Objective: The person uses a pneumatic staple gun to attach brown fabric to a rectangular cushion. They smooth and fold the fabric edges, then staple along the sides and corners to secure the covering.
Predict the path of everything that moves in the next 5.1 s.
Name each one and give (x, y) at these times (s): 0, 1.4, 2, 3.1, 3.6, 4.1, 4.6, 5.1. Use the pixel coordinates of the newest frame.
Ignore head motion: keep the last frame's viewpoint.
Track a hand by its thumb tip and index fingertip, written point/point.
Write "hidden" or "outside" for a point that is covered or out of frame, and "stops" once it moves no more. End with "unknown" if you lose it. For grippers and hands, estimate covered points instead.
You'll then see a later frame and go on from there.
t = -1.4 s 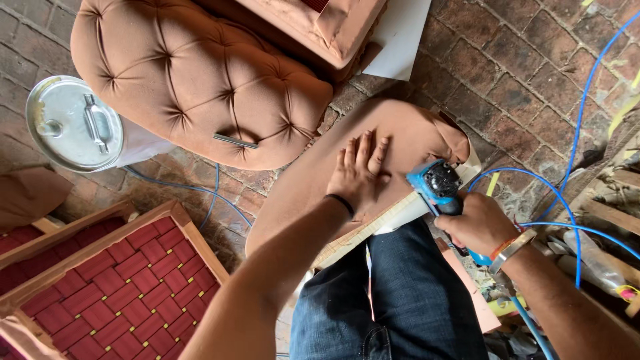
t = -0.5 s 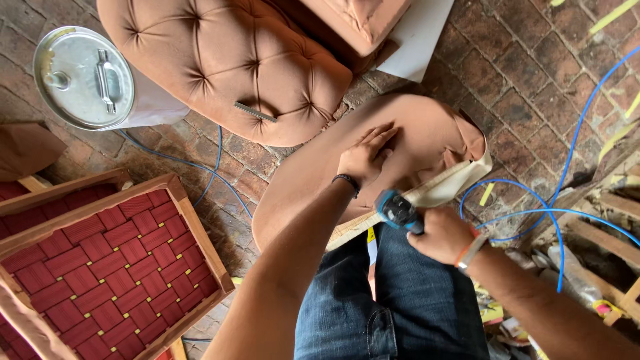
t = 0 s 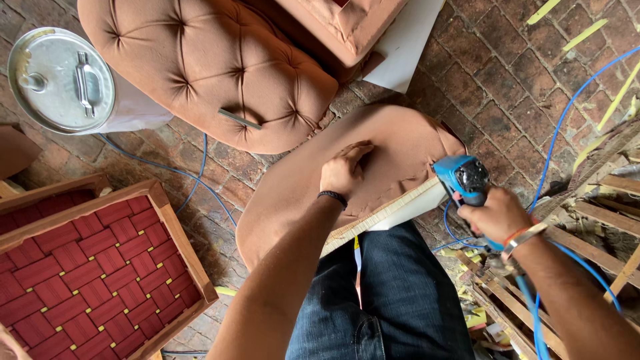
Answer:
blue pneumatic staple gun: (470, 190) (392, 149) (400, 163) (400, 163) (400, 163) (405, 155) (335, 242) (320, 252)
brown fabric-covered rectangular cushion: (355, 182) (324, 172) (338, 173) (342, 173) (342, 173) (340, 171) (339, 176) (334, 177)
left hand: (351, 163)/(370, 144) (286, 233)/(279, 221) (290, 217)/(291, 211) (276, 182)/(273, 166) (298, 223)/(284, 193) (311, 229)/(285, 194) (310, 229)/(286, 193) (308, 247)/(282, 202)
right hand: (461, 211)/(465, 212) (405, 177)/(394, 144) (301, 216)/(293, 209) (303, 231)/(306, 229) (303, 239)/(300, 234) (395, 193)/(415, 124) (344, 248)/(337, 229) (326, 254)/(326, 241)

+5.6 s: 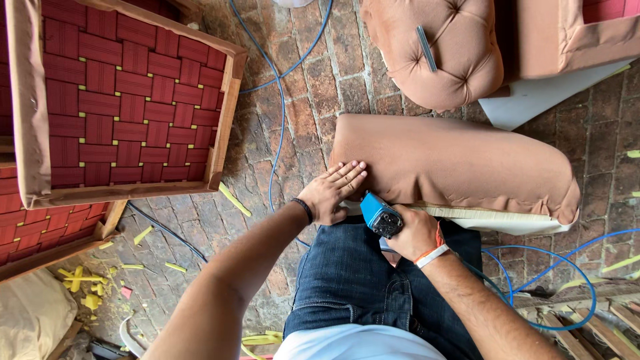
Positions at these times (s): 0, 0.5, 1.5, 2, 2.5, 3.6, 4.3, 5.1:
blue pneumatic staple gun: (384, 218) (365, 215) (525, 195) (526, 203) (526, 203) (462, 233) (437, 226) (426, 223)
brown fabric-covered rectangular cushion: (452, 170) (449, 169) (445, 181) (452, 179) (453, 180) (455, 179) (454, 181) (457, 176)
left hand: (344, 210)/(364, 169) (338, 179)/(358, 157) (431, 146)/(429, 136) (424, 150)/(428, 139) (425, 175)/(429, 147) (430, 218)/(446, 172) (414, 229)/(421, 174) (369, 185)/(384, 160)
right hand: (383, 227)/(387, 214) (368, 223)/(373, 213) (482, 213)/(513, 186) (409, 201)/(407, 189) (410, 215)/(408, 215) (445, 244)/(444, 251) (424, 238)/(424, 237) (412, 239)/(412, 236)

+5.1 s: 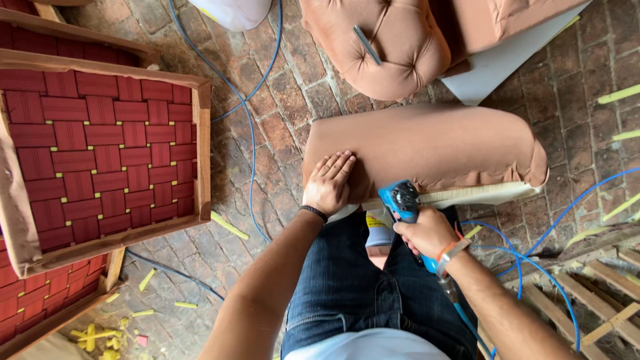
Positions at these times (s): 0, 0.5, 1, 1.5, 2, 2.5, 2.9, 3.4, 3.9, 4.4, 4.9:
blue pneumatic staple gun: (406, 207) (394, 198) (396, 197) (433, 194) (475, 70) outside outside stops
brown fabric-covered rectangular cushion: (425, 155) (419, 154) (414, 154) (420, 155) (412, 151) (407, 150) (404, 152) (398, 157) (411, 154) (423, 154) (422, 154)
left hand: (344, 182)/(352, 154) (324, 152)/(323, 138) (323, 144)/(322, 137) (321, 146)/(321, 140) (376, 140)/(361, 128) (363, 131)/(355, 124) (360, 134)/(353, 126) (359, 146)/(355, 134) (374, 139)/(363, 126) (386, 136)/(374, 119) (389, 140)/(386, 126)
right hand: (396, 226)/(396, 223) (392, 218)/(394, 219) (390, 219)/(395, 219) (434, 218)/(435, 194) (497, 81)/(451, 66) outside (361, 15)/outside (464, 148)/(476, 116) (478, 138)/(496, 110) (488, 131)/(504, 106) (500, 122)/(520, 99)

